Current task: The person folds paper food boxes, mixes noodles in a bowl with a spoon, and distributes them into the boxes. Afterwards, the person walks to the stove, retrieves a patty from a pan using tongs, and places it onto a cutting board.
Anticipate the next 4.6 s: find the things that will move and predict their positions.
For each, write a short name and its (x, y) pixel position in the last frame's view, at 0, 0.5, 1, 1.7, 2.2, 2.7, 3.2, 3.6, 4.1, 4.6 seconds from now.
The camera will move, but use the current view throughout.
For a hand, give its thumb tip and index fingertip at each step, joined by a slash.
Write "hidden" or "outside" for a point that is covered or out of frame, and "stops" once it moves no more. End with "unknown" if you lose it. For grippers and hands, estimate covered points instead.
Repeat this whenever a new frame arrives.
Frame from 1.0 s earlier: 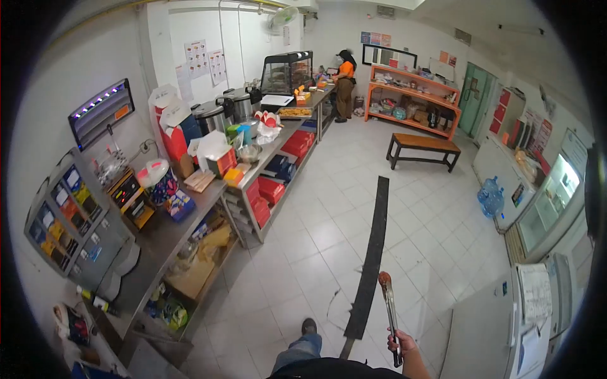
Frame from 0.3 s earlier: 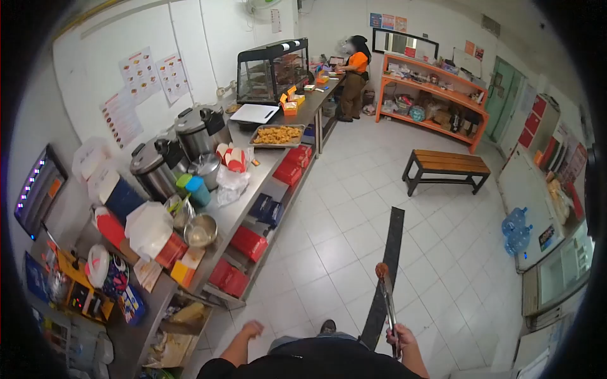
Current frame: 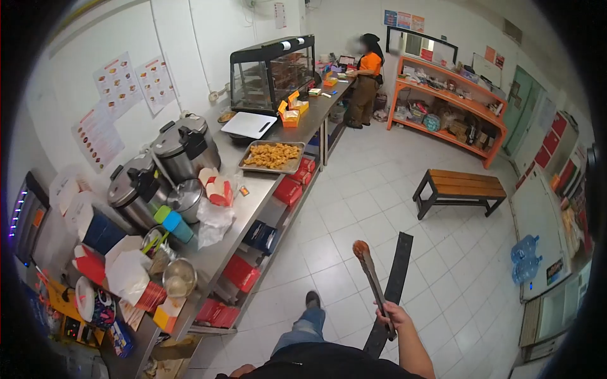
metal tongs: (376, 289) (371, 187) (361, 133) (337, 100) (332, 94) (327, 92) (332, 92) (329, 94) (320, 99) (304, 109)
round brown patty: (360, 248) (351, 154) (343, 113) (319, 88) (315, 86) (311, 86) (314, 85) (313, 87) (304, 94) (284, 107)
left hand: (258, 372)/(259, 372) (305, 214)/(302, 215) (324, 146)/(324, 147) (320, 113)/(318, 114) (314, 93)/(313, 93) (319, 47)/(316, 46) (318, 49)/(316, 48) (320, 108)/(319, 109) (338, 152)/(337, 158) (317, 164)/(317, 170)
right hand: (386, 304)/(376, 303) (381, 194)/(373, 198) (369, 135)/(364, 139) (345, 99)/(342, 103) (339, 92)/(337, 96) (334, 90)/(333, 93) (338, 91)/(336, 94) (336, 93)/(334, 96) (327, 97)/(328, 100) (311, 106)/(310, 110)

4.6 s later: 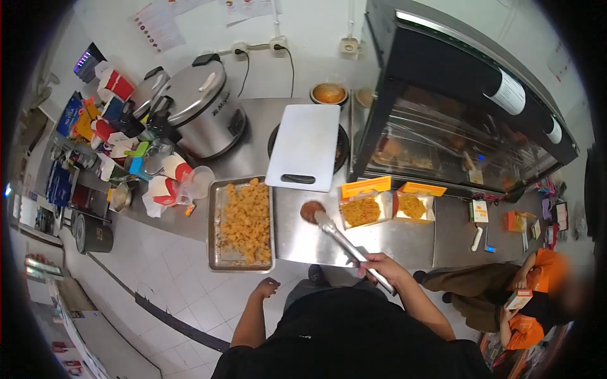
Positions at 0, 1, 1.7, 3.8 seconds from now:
metal tongs: (351, 249) (336, 193) (334, 212) hidden
round brown patty: (312, 211) (306, 158) (305, 154) hidden
left hand: (281, 286)/(278, 284) (266, 300)/(264, 299) (265, 304)/(266, 303) unknown
right hand: (362, 263)/(356, 262) (346, 204)/(350, 195) (326, 220)/(333, 217) unknown

